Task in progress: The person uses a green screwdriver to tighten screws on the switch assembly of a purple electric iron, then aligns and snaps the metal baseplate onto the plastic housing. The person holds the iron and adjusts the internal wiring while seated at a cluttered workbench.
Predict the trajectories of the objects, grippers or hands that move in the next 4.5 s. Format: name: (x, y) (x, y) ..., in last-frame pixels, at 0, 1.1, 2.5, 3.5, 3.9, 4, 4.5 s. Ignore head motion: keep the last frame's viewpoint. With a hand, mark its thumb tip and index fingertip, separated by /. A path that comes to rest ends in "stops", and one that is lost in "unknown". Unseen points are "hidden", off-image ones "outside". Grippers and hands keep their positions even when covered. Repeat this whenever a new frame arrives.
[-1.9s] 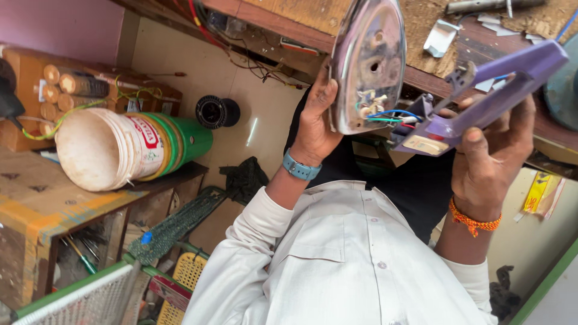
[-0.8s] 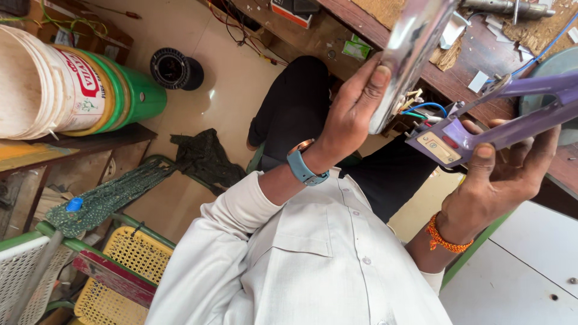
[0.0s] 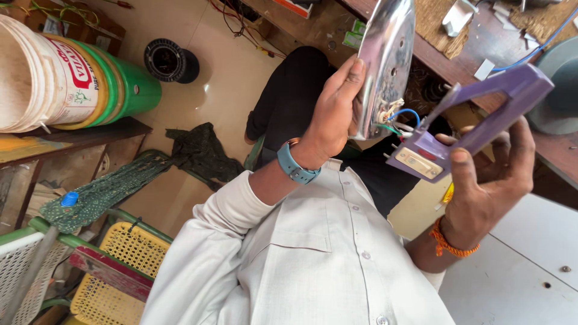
chrome iron baseplate: (384, 65) (398, 74) (388, 66) (428, 77) (369, 104) (359, 105) (371, 92)
purple plastic iron handle housing: (471, 122) (484, 129) (487, 126) (472, 116) (450, 118) (447, 121) (451, 126)
left hand: (362, 62)/(387, 54) (397, 138)/(411, 115) (414, 137)/(419, 126) (407, 150)/(421, 137) (354, 109)/(365, 100) (338, 107)/(362, 113) (352, 135)/(351, 75)
right hand: (460, 145)/(511, 113) (470, 154)/(518, 123) (477, 154)/(513, 118) (474, 134)/(486, 132) (462, 134)/(461, 127) (457, 136)/(456, 132) (451, 145)/(470, 143)

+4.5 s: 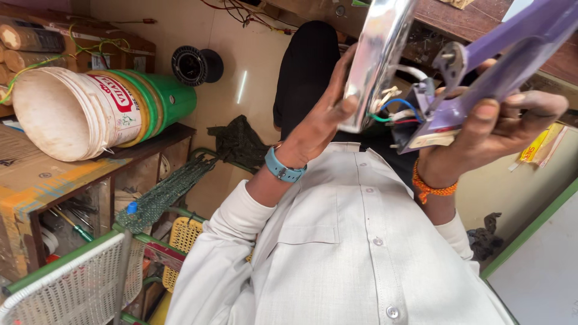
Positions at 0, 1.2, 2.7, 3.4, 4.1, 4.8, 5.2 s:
chrome iron baseplate: (379, 56) (364, 66) (416, 69) (428, 54) (433, 63) outside outside
purple plastic iron handle housing: (488, 77) (485, 74) (517, 80) (531, 71) (522, 69) (505, 74) outside
left hand: (357, 113)/(359, 39) (350, 164)/(335, 44) (384, 185)/(398, 69) (387, 179)/(407, 64) (397, 159)/(393, 56) (402, 33)/outside outside
right hand: (487, 102)/(519, 94) (498, 90)/(529, 77) (535, 101)/(545, 110) (528, 99)/(563, 95) (522, 115)/(569, 80) (465, 94)/(519, 71) outside

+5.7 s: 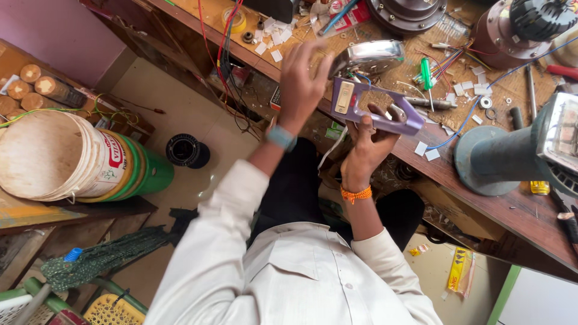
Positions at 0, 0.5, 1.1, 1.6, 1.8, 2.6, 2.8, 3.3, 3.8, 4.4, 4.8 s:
chrome iron baseplate: (370, 57) (370, 57) (364, 50) (365, 44) (370, 39) (377, 75) (390, 70) (393, 76) (420, 77) (421, 77) (419, 89)
purple plastic iron handle housing: (375, 107) (325, 124) (317, 134) (317, 131) (321, 124) (308, 124) (304, 127) (326, 115) (319, 96) (321, 96) (316, 116)
left hand: (338, 55)/(332, 42) (320, 114)/(315, 85) (301, 108)/(324, 108) (284, 88)/(324, 94) (291, 78)/(329, 90) (289, 85)/(330, 105) (288, 86)/(323, 105) (301, 71)/(336, 81) (339, 53)/(343, 48) (344, 90)/(340, 64) (346, 97)/(343, 79)
right hand: (365, 115)/(389, 107) (365, 150)/(362, 146) (348, 105)/(346, 99) (347, 105)/(337, 89) (350, 96)/(342, 84) (374, 120)/(372, 118) (392, 115)/(402, 102) (393, 105)/(413, 89) (392, 107)/(409, 88) (389, 112)/(409, 102) (392, 120)/(400, 118)

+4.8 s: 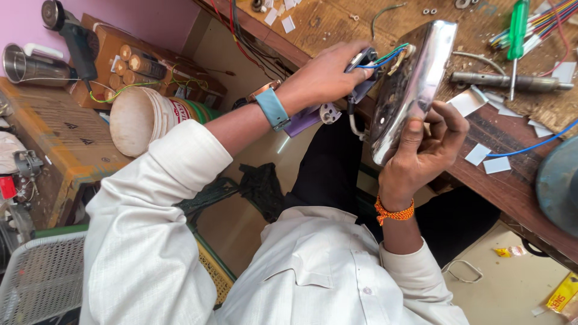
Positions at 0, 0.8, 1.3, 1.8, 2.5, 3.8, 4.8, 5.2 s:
chrome iron baseplate: (414, 90) (427, 92) (415, 87) (406, 89) (408, 105) (391, 93) (421, 96) (436, 93)
purple plastic iron handle housing: (330, 97) (380, 39) (356, 78) (354, 77) (383, 65) (366, 62) (375, 62) (381, 56)
left hand: (371, 71)/(372, 43) (382, 48)/(386, 19) (389, 66)/(380, 8) (356, 77)/(379, 14) (371, 71)/(384, 20) (374, 62)/(377, 34) (384, 63)/(373, 33) (391, 62)/(381, 27)
right hand: (415, 114)/(433, 110) (423, 123)/(460, 101) (404, 120)/(436, 96) (390, 126)/(414, 106) (394, 139)/(417, 112) (356, 135)/(396, 91) (409, 124)/(462, 71) (424, 127)/(462, 93)

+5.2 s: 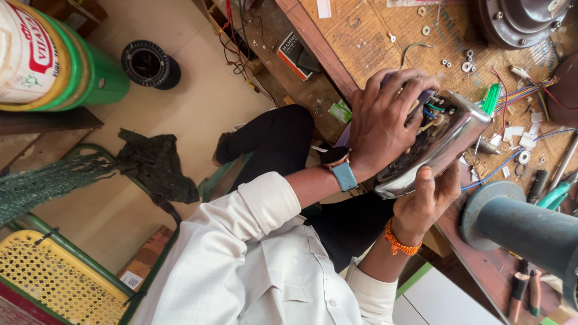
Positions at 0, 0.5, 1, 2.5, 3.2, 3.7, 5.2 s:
chrome iron baseplate: (438, 146) (443, 140) (442, 142) (435, 146) (437, 149) (449, 150) (465, 173)
purple plastic iron handle housing: (417, 104) (410, 109) (396, 125) (397, 119) (383, 130) (394, 134) (410, 157)
left hand: (420, 111)/(434, 81) (412, 92)/(409, 56) (402, 107)/(420, 70) (412, 110)/(424, 74) (385, 113)/(363, 44) (402, 131)/(390, 63) (431, 155)/(433, 115)
right hand: (426, 172)/(454, 152) (425, 166)/(488, 141) (436, 165)/(493, 138) (421, 165)/(467, 139) (422, 176)/(425, 153) (431, 183)/(432, 159) (445, 207)/(447, 179)

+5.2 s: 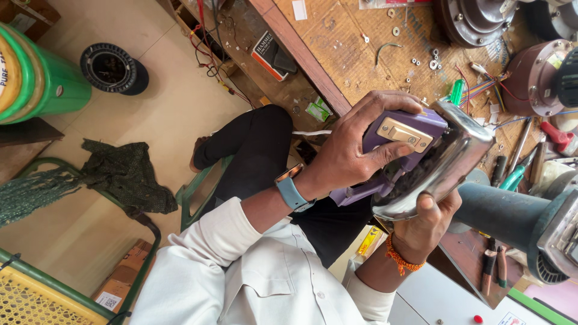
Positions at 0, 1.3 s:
left hand: (412, 151)/(411, 114) (389, 152)/(391, 92)
right hand: (425, 197)/(424, 171) (449, 178)/(476, 150)

